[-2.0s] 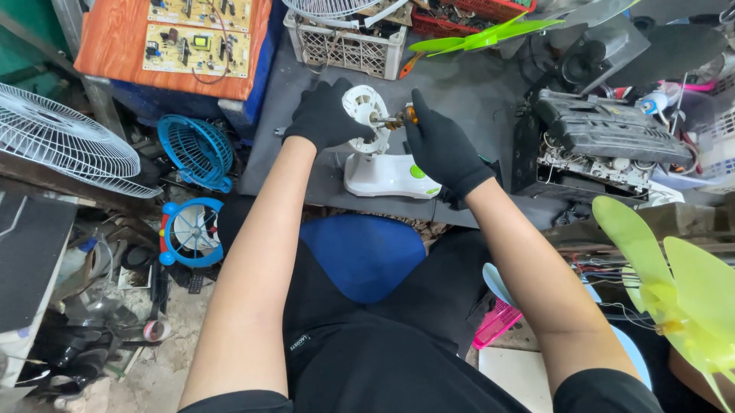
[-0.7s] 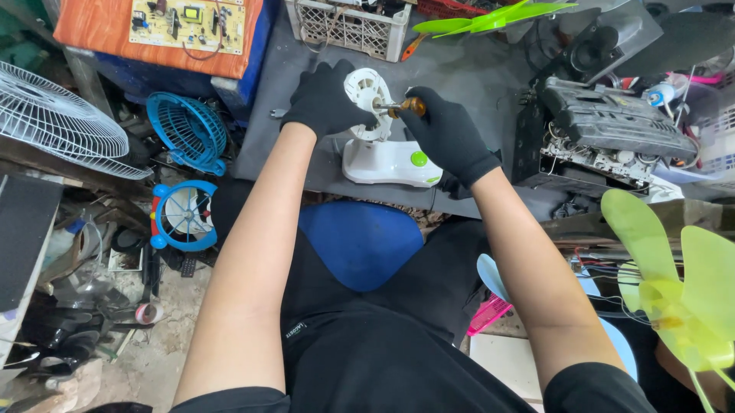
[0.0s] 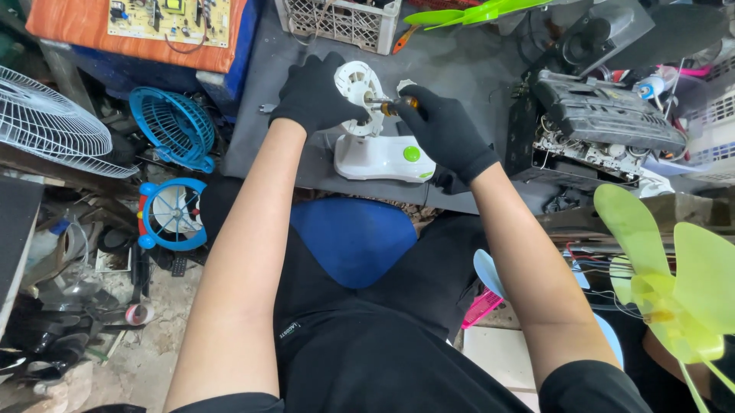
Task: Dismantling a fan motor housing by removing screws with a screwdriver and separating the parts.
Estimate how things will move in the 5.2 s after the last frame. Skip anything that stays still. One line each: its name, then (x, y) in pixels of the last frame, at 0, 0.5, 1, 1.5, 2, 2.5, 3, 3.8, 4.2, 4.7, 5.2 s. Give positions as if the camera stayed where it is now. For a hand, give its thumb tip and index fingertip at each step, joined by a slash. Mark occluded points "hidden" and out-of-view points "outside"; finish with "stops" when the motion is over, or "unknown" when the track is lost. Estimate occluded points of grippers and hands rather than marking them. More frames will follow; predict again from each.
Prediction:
amber-handled screwdriver: (395, 107) (395, 106) (396, 105) (394, 107) (393, 103) (392, 106) (395, 109) (395, 106) (395, 106) (395, 104) (420, 85)
right hand: (400, 107)/(401, 97) (397, 107)/(402, 105) (398, 104)/(410, 114) (398, 114)/(404, 92) (396, 108)/(401, 95) (395, 110)/(399, 90) (398, 111)/(403, 99) (405, 119)/(396, 74) (399, 105)/(398, 77) (402, 117)/(401, 73) (427, 73)/(426, 70)

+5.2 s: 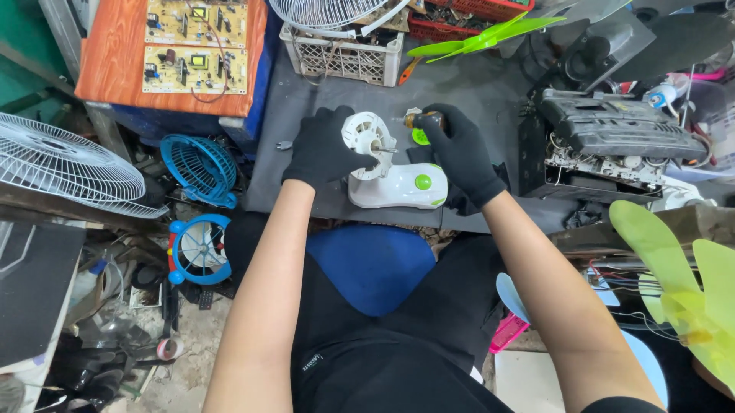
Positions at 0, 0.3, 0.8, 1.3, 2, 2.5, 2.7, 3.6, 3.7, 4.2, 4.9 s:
amber-handled screwdriver: (419, 120) (401, 129) (394, 134) (394, 133) (425, 184) (404, 160) (401, 157) stops
left hand: (377, 159)/(351, 116) (376, 160)/(354, 121) (374, 159)/(353, 117) (374, 162)/(354, 124) (373, 161)/(356, 113) (364, 162)/(359, 113) (364, 165)/(357, 115) (368, 159)/(356, 116) stops
right hand: (424, 110)/(424, 106) (405, 127)/(409, 116) (401, 146)/(392, 119) (390, 139)/(393, 121) (423, 195)/(426, 175) (409, 166)/(414, 149) (406, 164)/(412, 146) (399, 162)/(401, 149) (393, 158)/(400, 140) (398, 154)/(400, 132) (407, 162)/(401, 141)

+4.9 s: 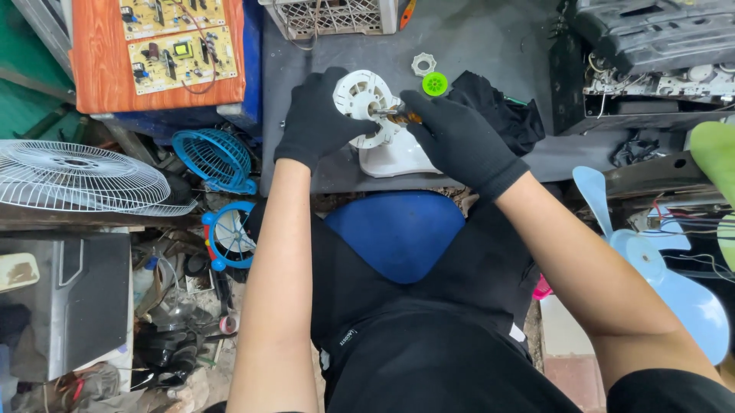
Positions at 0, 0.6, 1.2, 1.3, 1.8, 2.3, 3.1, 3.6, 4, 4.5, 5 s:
amber-handled screwdriver: (402, 116) (404, 114) (402, 113) (403, 115) (401, 116) (402, 112) (404, 134) (391, 153) (389, 152) (390, 149) (393, 145)
left hand: (376, 125)/(348, 76) (376, 125)/(346, 77) (376, 126)/(347, 78) (376, 125)/(346, 78) (377, 124)/(347, 77) (377, 120)/(343, 74) (361, 161)/(324, 111) (350, 171)/(316, 126) (358, 171)/(315, 128) (365, 174)/(324, 134) (374, 171)/(327, 131)
right hand: (413, 124)/(403, 102) (398, 121)/(420, 123) (413, 124)/(403, 79) (408, 127)/(409, 105) (413, 129)/(400, 98) (417, 126)/(408, 93) (409, 144)/(410, 120) (396, 167)/(394, 141) (405, 162)/(386, 148) (403, 171)/(381, 139) (402, 156)/(391, 130)

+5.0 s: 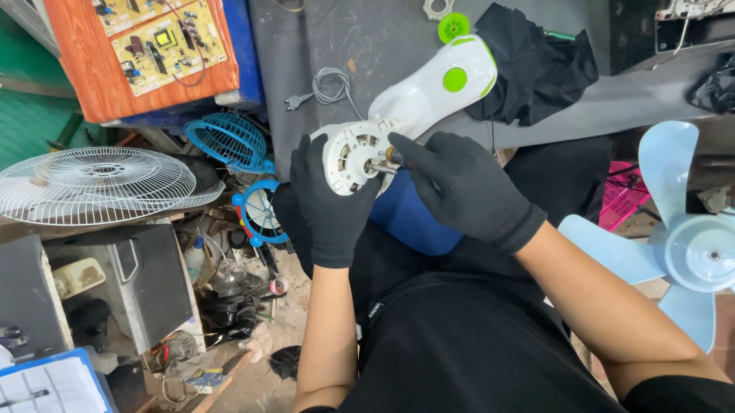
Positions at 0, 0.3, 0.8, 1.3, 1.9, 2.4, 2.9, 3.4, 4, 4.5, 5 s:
left hand: (383, 169)/(323, 136) (384, 168)/(323, 137) (384, 167)/(325, 137) (384, 166)/(324, 135) (388, 166)/(324, 136) (388, 167)/(324, 136) (392, 160)/(324, 131) stops
right hand: (409, 165)/(392, 137) (405, 159)/(394, 128) (406, 165)/(397, 130) (397, 168)/(404, 135) (406, 176)/(405, 143) (417, 169)/(417, 136) (403, 145)/(403, 117) (396, 155)/(382, 126) (401, 160)/(394, 125) (394, 154)/(388, 122) (401, 155)/(388, 126)

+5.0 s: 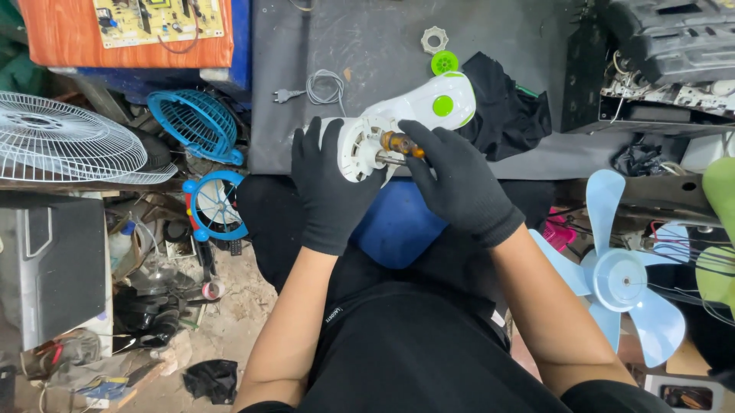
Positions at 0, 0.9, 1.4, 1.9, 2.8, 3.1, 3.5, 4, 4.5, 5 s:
amber-handled screwdriver: (397, 142) (399, 138) (401, 138) (400, 133) (403, 161) (401, 161) (398, 164) (398, 164) (399, 168) (400, 171)
right hand: (407, 154)/(401, 124) (411, 146)/(403, 106) (413, 149)/(412, 102) (422, 143)/(410, 103) (403, 165)/(410, 142) (399, 165)/(406, 140) (393, 173)/(400, 144) (401, 170)/(404, 142) (405, 173)/(407, 150) (401, 180)/(408, 149)

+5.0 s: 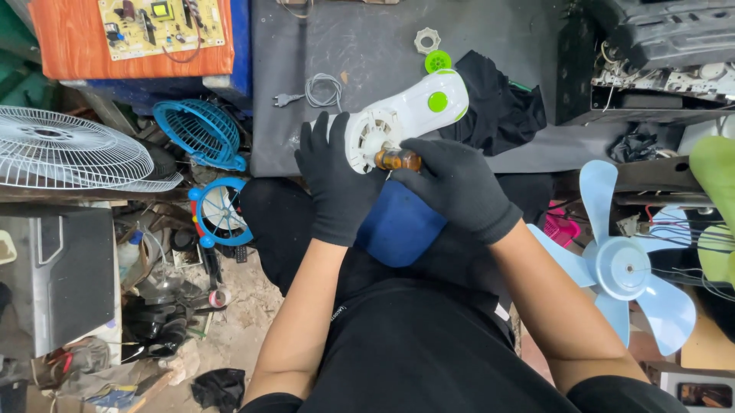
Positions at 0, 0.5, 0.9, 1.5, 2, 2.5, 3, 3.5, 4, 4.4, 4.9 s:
amber-handled screwdriver: (395, 159) (395, 159) (399, 164) (393, 161) (395, 152) (448, 126) (412, 149) stops
left hand: (387, 159)/(345, 111) (387, 154)/(343, 113) (387, 160)/(344, 113) (383, 153)/(341, 109) (386, 156)/(345, 112) (373, 152)/(345, 106) (356, 161)/(331, 118) (364, 156)/(338, 114) stops
right hand: (397, 168)/(402, 138) (396, 167)/(407, 140) (392, 174)/(406, 148) (390, 168)/(395, 134) (393, 153)/(403, 135) (458, 121)/(465, 109) (414, 161)/(414, 132) (404, 156)/(410, 124) (409, 161)/(411, 124) (414, 159)/(417, 127) (416, 164)/(413, 129)

